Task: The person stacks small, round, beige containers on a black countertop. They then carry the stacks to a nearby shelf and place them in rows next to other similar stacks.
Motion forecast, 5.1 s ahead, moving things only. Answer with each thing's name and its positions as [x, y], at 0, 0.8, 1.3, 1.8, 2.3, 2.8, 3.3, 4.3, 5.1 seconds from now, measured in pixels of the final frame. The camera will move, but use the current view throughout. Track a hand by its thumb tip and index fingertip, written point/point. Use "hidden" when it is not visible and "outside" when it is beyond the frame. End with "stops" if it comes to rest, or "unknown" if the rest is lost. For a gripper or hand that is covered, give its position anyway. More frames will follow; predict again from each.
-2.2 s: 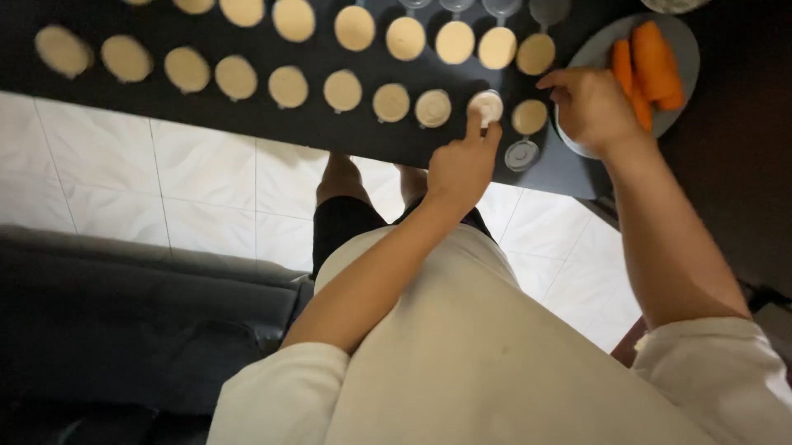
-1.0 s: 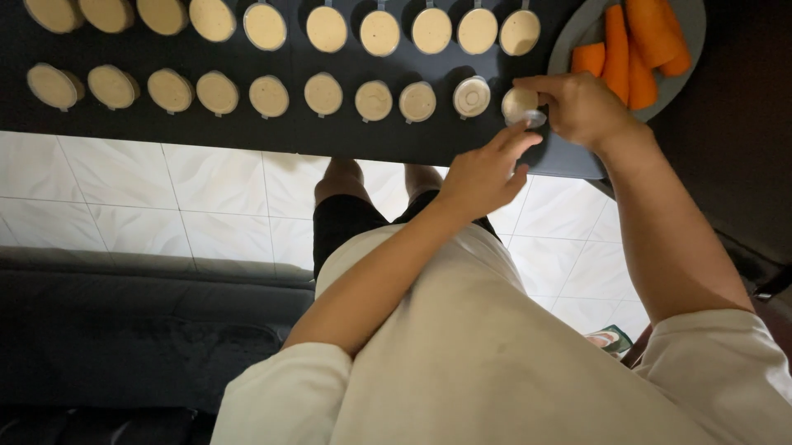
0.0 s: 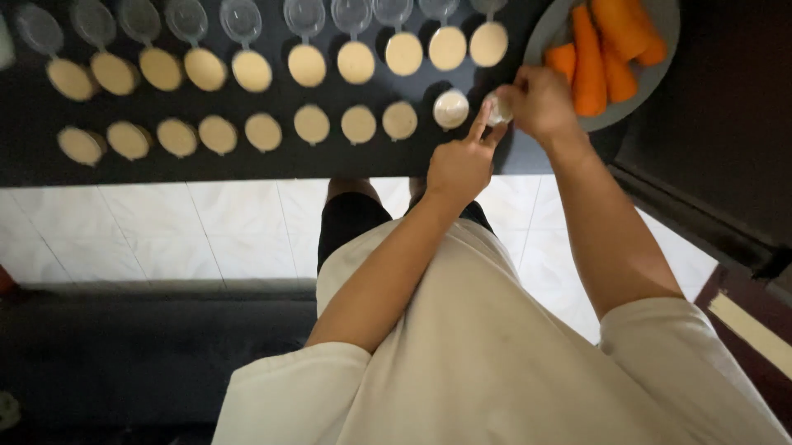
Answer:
small beige lidded cup: [489, 44] [489, 44] [489, 42] [490, 35] [484, 40] [483, 45] [497, 9] stops
left hand: [476, 157]/[502, 126] [480, 140]/[488, 131] [454, 13]/outside [458, 37]/[497, 21] [442, 73]/[451, 71] [446, 75]/[472, 67] [406, 21]/outside [403, 23]/outside [420, 19]/outside
right hand: [503, 89]/[520, 99] [511, 95]/[521, 78] [477, 78]/[512, 32] [477, 71]/[501, 37] [507, 28]/[500, 54] [495, 59]/[496, 44] [519, 25]/[515, 34] [469, 68]/[464, 43] [470, 71]/[464, 39]

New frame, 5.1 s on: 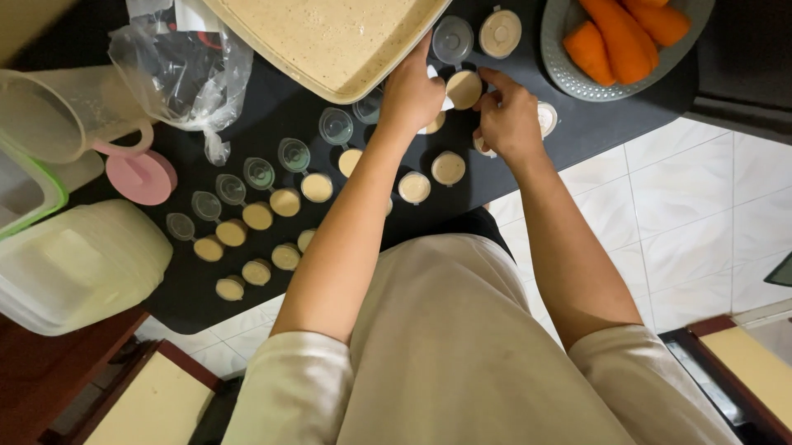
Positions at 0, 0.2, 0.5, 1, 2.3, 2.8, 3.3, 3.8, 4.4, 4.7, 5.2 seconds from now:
left hand: [432, 78]/[427, 20] [436, 71]/[438, 14] [435, 71]/[434, 17] [439, 121]/[469, 92] [372, 148]/[385, 189] [392, 105]/[381, 66] [405, 113]/[387, 68] [416, 167]/[432, 133] [424, 159]/[433, 134] [361, 131]/[363, 103] [355, 127]/[354, 97]
right hand: [498, 101]/[479, 72] [497, 102]/[478, 70] [497, 100]/[479, 71] [502, 99]/[476, 75] [500, 71]/[502, 88] [451, 129]/[438, 100] [452, 133]/[438, 101] [455, 106]/[445, 94] [443, 96]/[448, 97] [431, 152]/[419, 130] [412, 159]/[401, 131]

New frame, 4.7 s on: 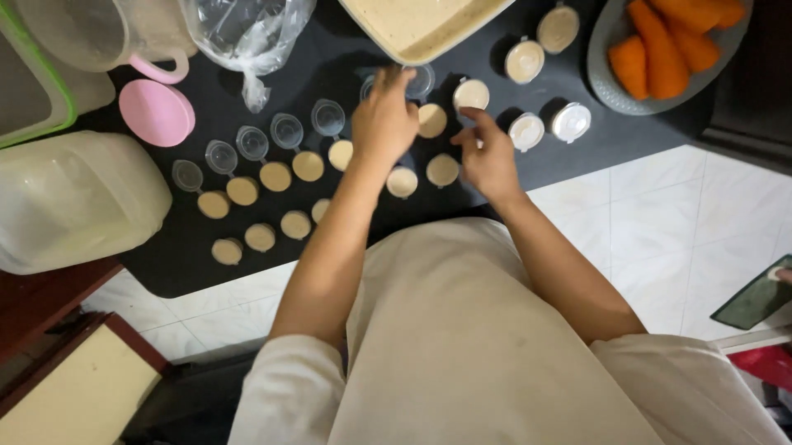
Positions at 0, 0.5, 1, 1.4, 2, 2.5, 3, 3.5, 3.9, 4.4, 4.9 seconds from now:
left hand: [406, 102]/[412, 74] [402, 96]/[406, 66] [412, 166]/[432, 135] [420, 157]/[435, 118] [363, 109]/[371, 69] [364, 126]/[375, 100] [371, 170]/[395, 140] [376, 170]/[393, 148] [311, 133]/[315, 107] [314, 132]/[311, 100] [333, 184]/[358, 157]
right hand: [470, 134]/[461, 112] [451, 138]/[442, 110] [453, 112]/[445, 108] [444, 105]/[453, 114] [413, 156]/[410, 124] [410, 148]/[401, 122] [401, 123]/[398, 128] [400, 120]/[408, 126] [361, 174]/[358, 144] [357, 166]/[354, 141] [356, 139]/[356, 155]

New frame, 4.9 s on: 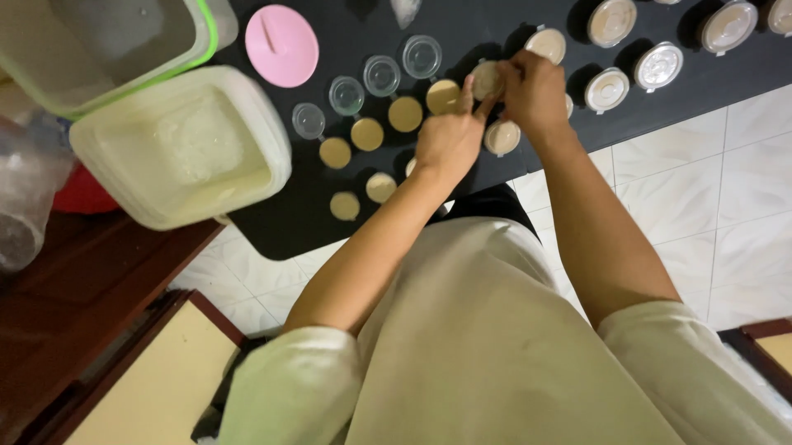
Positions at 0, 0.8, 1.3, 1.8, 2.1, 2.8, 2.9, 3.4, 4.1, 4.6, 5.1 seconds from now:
small beige lidded cup: [486, 82] [502, 62] stops
small beige lidded cup: [443, 96] [443, 96] [437, 98] [440, 95] [442, 96] [457, 69] stops
small beige lidded cup: [405, 114] [405, 114] [405, 114] [405, 114] [405, 114] [405, 114] [398, 117] [398, 115] [404, 100] [409, 94] [409, 94]
left hand: [464, 124]/[494, 90] [427, 70]/[433, 46] [416, 70]/[413, 29] [421, 138]/[449, 110] [429, 140]/[447, 111] [374, 89]/[373, 48] [372, 85]/[372, 48] [394, 161]/[409, 132] [399, 143]/[420, 102] [335, 106]/[333, 72] [361, 176]/[368, 156]
right hand: [505, 62]/[502, 82] [479, 111]/[469, 80] [462, 107]/[453, 79] [456, 78]/[455, 92] [460, 78]/[467, 87] [432, 123]/[422, 92] [427, 121]/[414, 98] [431, 113]/[414, 104] [425, 92]/[426, 94] [383, 157]/[376, 122] [384, 146]/[373, 128]

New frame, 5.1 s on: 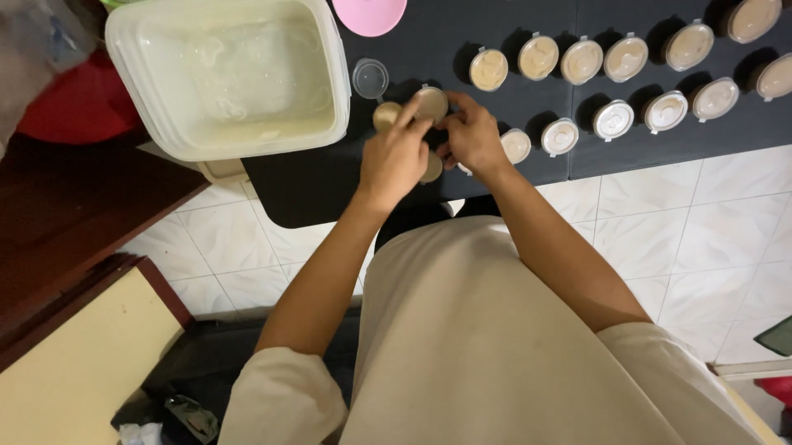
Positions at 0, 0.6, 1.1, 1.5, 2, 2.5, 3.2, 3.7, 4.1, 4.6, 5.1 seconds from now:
small beige lidded cup: [429, 104] [426, 103] [448, 83] stops
small beige lidded cup: [387, 117] [387, 117] [387, 117] [387, 117] hidden hidden [404, 115] stops
left hand: [421, 146]/[430, 127] [418, 146]/[435, 129] [393, 109]/[394, 72] [388, 111]/[375, 63] [388, 102]/[363, 58] [385, 101]/[360, 59] [388, 97]/[362, 58] [391, 102]/[367, 67] [398, 150]/[401, 122] [394, 158]/[416, 124] [403, 157]/[410, 129]
right hand: [453, 118]/[441, 99] [439, 88]/[447, 99] [434, 137]/[425, 112] [413, 136]/[405, 99] [406, 136]/[402, 104] [408, 135]/[398, 110] [414, 129]/[411, 103] [420, 128]/[412, 104] [420, 123]/[410, 107] [415, 101]/[417, 114] [432, 120]/[434, 115]

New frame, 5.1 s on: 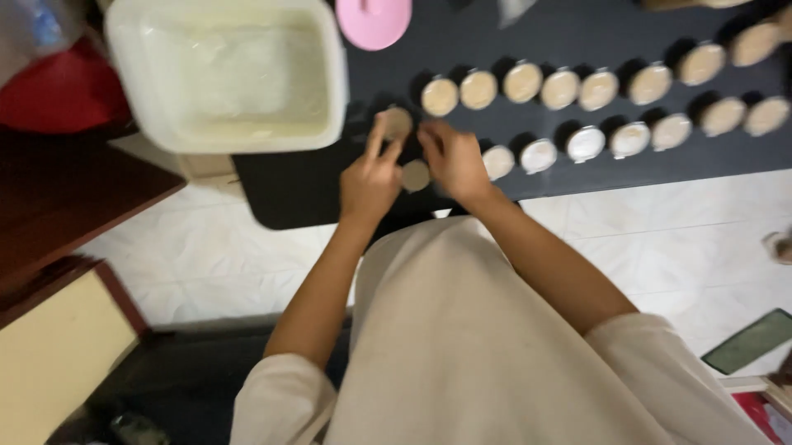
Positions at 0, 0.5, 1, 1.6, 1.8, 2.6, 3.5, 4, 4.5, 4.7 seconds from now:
small beige lidded cup: hidden hidden [370, 188] [368, 194] [399, 195] [409, 182] [435, 192] [462, 180] [469, 178] [461, 180]
small beige lidded cup: [415, 176] [415, 176] [415, 176] [415, 176] [415, 176] [410, 174] [437, 187] [461, 175] [467, 173] [460, 174]
small beige lidded cup: [669, 131] [669, 131] [669, 131] [669, 131] [669, 131] [669, 131] [665, 134] [665, 133] [637, 142] [637, 144]
small beige lidded cup: [723, 116] [723, 116] [723, 116] [723, 116] [713, 117] [682, 145] [675, 137] [678, 135] [647, 146] [646, 148]
small beige lidded cup: [767, 115] [767, 115] [749, 126] [733, 119] [737, 121] [704, 155] [695, 141] [700, 139] [667, 151] [667, 153]
left hand: [392, 166]/[400, 139] [383, 159]/[380, 130] [372, 192]/[349, 183] [370, 189]/[354, 192] [402, 194]/[389, 189] [410, 183]/[388, 165] [436, 193]/[420, 183] [469, 179]/[446, 165] [482, 178]/[451, 157] [470, 179]/[445, 161]
right hand: [421, 133]/[422, 128] [776, 146]/[780, 143] [743, 117]/[755, 116] [719, 115]/[714, 111] [731, 115]/[723, 108] [693, 151]/[697, 136] [690, 137]/[696, 120] [691, 137]/[705, 105] [657, 151]/[665, 115] [654, 154]/[662, 118]

